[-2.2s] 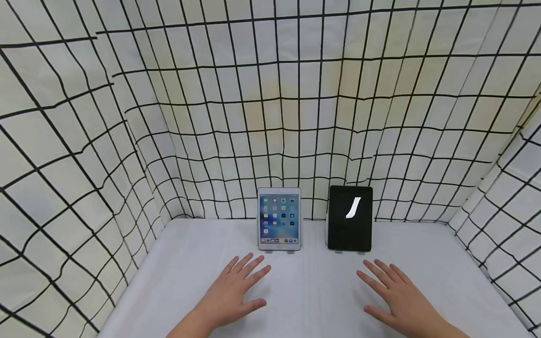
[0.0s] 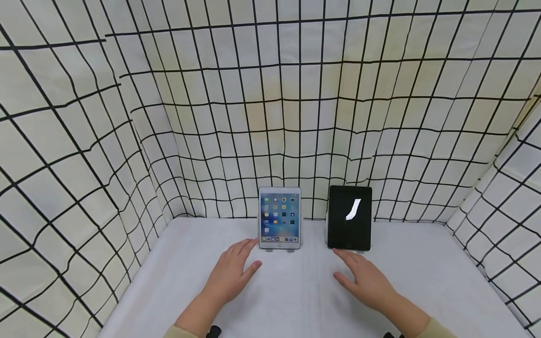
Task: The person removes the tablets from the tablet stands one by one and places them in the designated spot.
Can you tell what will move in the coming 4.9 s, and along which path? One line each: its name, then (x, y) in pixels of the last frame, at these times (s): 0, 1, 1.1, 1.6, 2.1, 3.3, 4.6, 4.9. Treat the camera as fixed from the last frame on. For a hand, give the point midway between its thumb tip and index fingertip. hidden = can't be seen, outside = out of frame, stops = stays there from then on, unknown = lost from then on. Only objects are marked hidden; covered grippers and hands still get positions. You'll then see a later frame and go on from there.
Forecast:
left hand: (250, 249) (245, 240) (244, 239) (243, 235) (243, 227) (252, 215) (250, 217) (249, 219)
right hand: (322, 261) (311, 250) (310, 249) (302, 241) (300, 233) (290, 215) stops

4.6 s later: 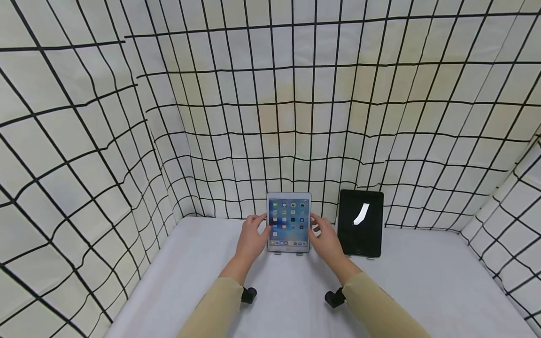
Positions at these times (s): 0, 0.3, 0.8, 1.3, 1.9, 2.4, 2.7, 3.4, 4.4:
white tablet: (289, 223) (289, 223) (289, 222) (289, 222) (289, 224) (288, 228) (287, 232) (284, 244) (284, 267)
left hand: (259, 219) (258, 220) (256, 218) (257, 217) (257, 217) (254, 221) (253, 224) (248, 234) (250, 256)
right hand: (298, 220) (299, 221) (300, 219) (300, 218) (300, 219) (300, 223) (299, 226) (297, 237) (297, 258)

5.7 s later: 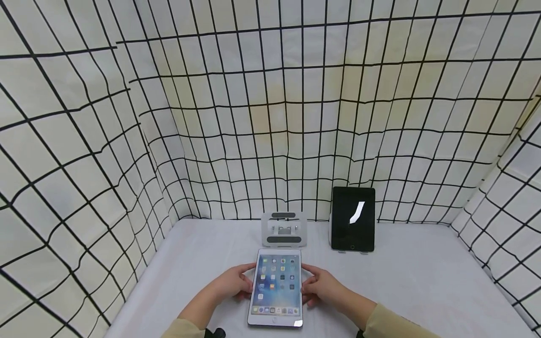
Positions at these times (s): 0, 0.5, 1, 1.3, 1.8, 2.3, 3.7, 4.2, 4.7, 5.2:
left hand: (244, 275) (245, 280) (245, 281) (246, 282) (246, 284) (246, 285) (243, 273) (251, 267) (263, 263) (272, 259)
right hand: (291, 276) (290, 279) (291, 281) (292, 282) (291, 286) (291, 285) (298, 279) (308, 273) (322, 265) (335, 258)

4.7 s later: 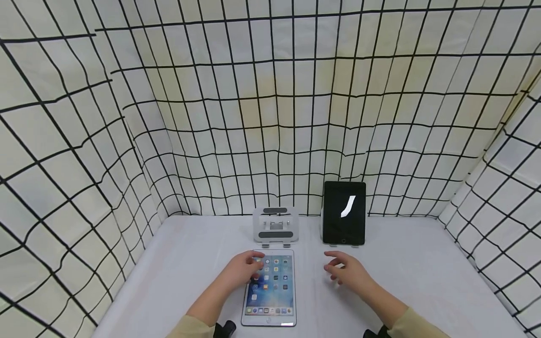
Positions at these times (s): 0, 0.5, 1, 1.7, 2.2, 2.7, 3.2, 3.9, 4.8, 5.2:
left hand: (255, 259) (264, 255) (274, 249) (283, 241) (290, 233) (298, 226) (306, 219) (312, 211) stops
right hand: (314, 260) (327, 253) (341, 245) (353, 238) (355, 233) (357, 228) (358, 223) (356, 214) (353, 209) (352, 210)

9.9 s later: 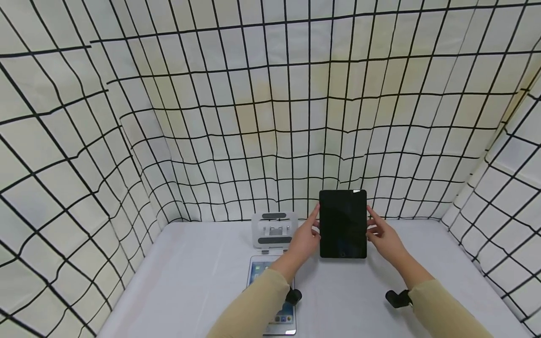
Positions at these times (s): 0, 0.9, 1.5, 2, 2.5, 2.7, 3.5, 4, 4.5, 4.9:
black tablet: (343, 223) (347, 238) (352, 251) (355, 261) (357, 273) (358, 276) (362, 290) stops
left hand: (308, 217) (311, 231) (316, 244) (317, 253) (317, 263) (318, 267) (322, 282) stops
right hand: (356, 218) (359, 230) (364, 242) (367, 252) (368, 262) (367, 266) (371, 282) stops

